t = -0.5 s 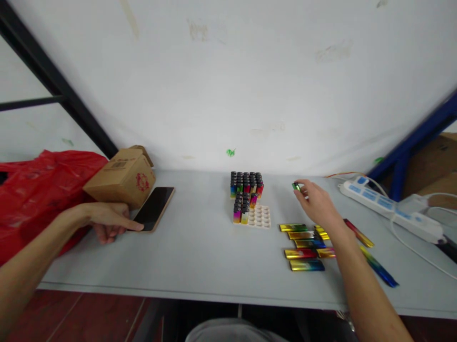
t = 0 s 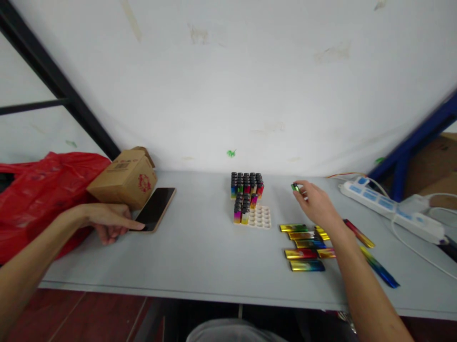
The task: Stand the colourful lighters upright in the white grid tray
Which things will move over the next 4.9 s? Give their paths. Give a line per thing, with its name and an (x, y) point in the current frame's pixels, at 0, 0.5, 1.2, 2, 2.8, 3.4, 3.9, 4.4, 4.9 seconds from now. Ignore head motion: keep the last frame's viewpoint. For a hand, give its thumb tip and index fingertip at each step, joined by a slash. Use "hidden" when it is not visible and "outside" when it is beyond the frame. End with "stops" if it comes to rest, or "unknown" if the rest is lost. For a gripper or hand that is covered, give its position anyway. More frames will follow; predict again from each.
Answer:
green and gold lighter: (298, 190) (297, 190) (283, 197) (275, 201) (275, 202) (270, 200) (253, 208) stops
green and gold lighter: (293, 228) (293, 228) (293, 228) (293, 228) (293, 228) (293, 228) (293, 228) (293, 228) (290, 217)
right hand: (294, 191)/(291, 185) (294, 192)/(291, 186) (277, 186)/(277, 198) (271, 190)/(277, 208) (270, 188)/(276, 207) (268, 188)/(266, 201) (255, 203)/(257, 209) (268, 204)/(272, 212) (280, 217)/(290, 219)

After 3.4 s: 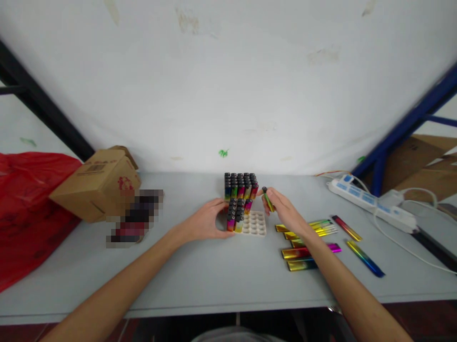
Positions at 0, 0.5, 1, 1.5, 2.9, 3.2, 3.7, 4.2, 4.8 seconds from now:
green and gold lighter: (268, 200) (250, 209) stops
green and gold lighter: (285, 228) (285, 228) (285, 228) (285, 217) (274, 200) (274, 203) (273, 203) (267, 204) (249, 216)
right hand: (265, 188)/(261, 202) (251, 204)/(253, 210) (264, 205)/(268, 212) (275, 217)/(284, 218) (259, 192)/(273, 210) (261, 198)/(271, 211) (260, 198)/(271, 211) (256, 202)/(257, 209) (247, 215)/(251, 219)

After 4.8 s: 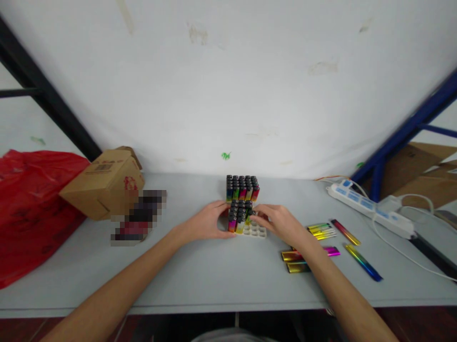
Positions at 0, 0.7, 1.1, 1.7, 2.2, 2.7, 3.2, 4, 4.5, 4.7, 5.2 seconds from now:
white grid tray: (248, 226) (248, 224) (247, 223) (247, 223) (247, 223) (248, 224) (247, 220) stops
red and gold lighter: (346, 232) (346, 232) (346, 232) hidden hidden (301, 207) (284, 182) (273, 202) (268, 206) stops
silver and gold lighter: (325, 236) hidden hidden (314, 223) (296, 208) (291, 206) stops
silver and gold lighter: (321, 231) hidden hidden (309, 218) (291, 205) (286, 200) stops
silver and gold lighter: (299, 232) (299, 232) (299, 232) (299, 232) (281, 218) (274, 218) stops
pink and gold lighter: (327, 252) (327, 252) (324, 248) (319, 243) (307, 239) (308, 233) stops
red and gold lighter: (295, 256) (295, 256) (295, 256) (295, 256) (287, 233) stops
blue and gold lighter: (301, 267) (301, 267) (301, 267) (301, 267) (284, 243) stops
blue and gold lighter: (307, 240) (307, 240) (307, 240) (307, 240) (291, 225) (284, 226) stops
left hand: (234, 236)/(235, 215) (236, 233)/(234, 217) (235, 232)/(233, 216) (234, 231)/(231, 216) (234, 232)/(229, 219) (235, 232)/(231, 218) (236, 230)/(231, 216) (235, 226)/(225, 217) stops
right hand: (248, 217)/(252, 222) (306, 263)/(298, 234) (294, 247)/(290, 223) (324, 225)/(323, 210) (292, 209)/(288, 198) (296, 207)/(294, 206) (274, 178)/(275, 180) (260, 196)/(268, 210) (251, 199)/(265, 213) (253, 201)/(264, 214) (254, 201)/(257, 206)

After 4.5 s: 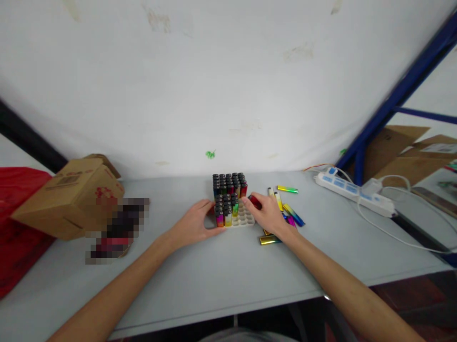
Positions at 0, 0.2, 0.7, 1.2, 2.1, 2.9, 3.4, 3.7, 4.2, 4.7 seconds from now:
red and gold lighter: (256, 202) (256, 203) (254, 201) (246, 211) (233, 213) stops
green and gold lighter: (287, 189) (287, 189) (287, 189) (287, 189) hidden (265, 189) (256, 201) (258, 198) (257, 202) (254, 204)
right hand: (238, 197)/(254, 210) (241, 200)/(253, 211) (242, 199)/(245, 203) (240, 205)/(242, 209) (267, 185)/(263, 187) (257, 186)/(260, 187) (251, 188)/(252, 202) (244, 192)/(261, 206) (244, 199)/(257, 209) (239, 200)/(253, 212)

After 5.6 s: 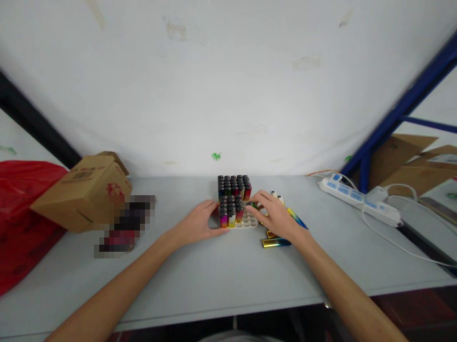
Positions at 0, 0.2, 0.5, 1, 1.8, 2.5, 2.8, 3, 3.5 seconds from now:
green and gold lighter: (255, 207) (250, 216) (241, 218) (236, 221) stops
silver and gold lighter: (282, 201) (282, 201) (282, 201) (280, 197) (278, 192) (263, 200) (263, 199) (263, 199) (261, 202)
right hand: (246, 207)/(249, 210) (243, 212)/(249, 215) (239, 219)/(244, 218) (262, 196)/(263, 198) (273, 183)/(273, 187) (254, 198)/(263, 210) (254, 197)/(264, 209) (251, 196)/(263, 210) (253, 203)/(261, 212)

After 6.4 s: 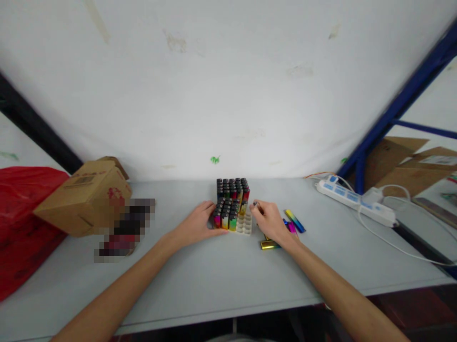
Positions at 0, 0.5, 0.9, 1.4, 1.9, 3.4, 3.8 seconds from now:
silver and gold lighter: (258, 206) (258, 208) (258, 206) (252, 213) (244, 211) stops
right hand: (249, 206)/(258, 217) (245, 204)/(258, 216) (249, 204)/(257, 214) (246, 203)/(254, 212) (241, 211)/(245, 212) (257, 193)/(257, 198) (256, 192)/(266, 214)

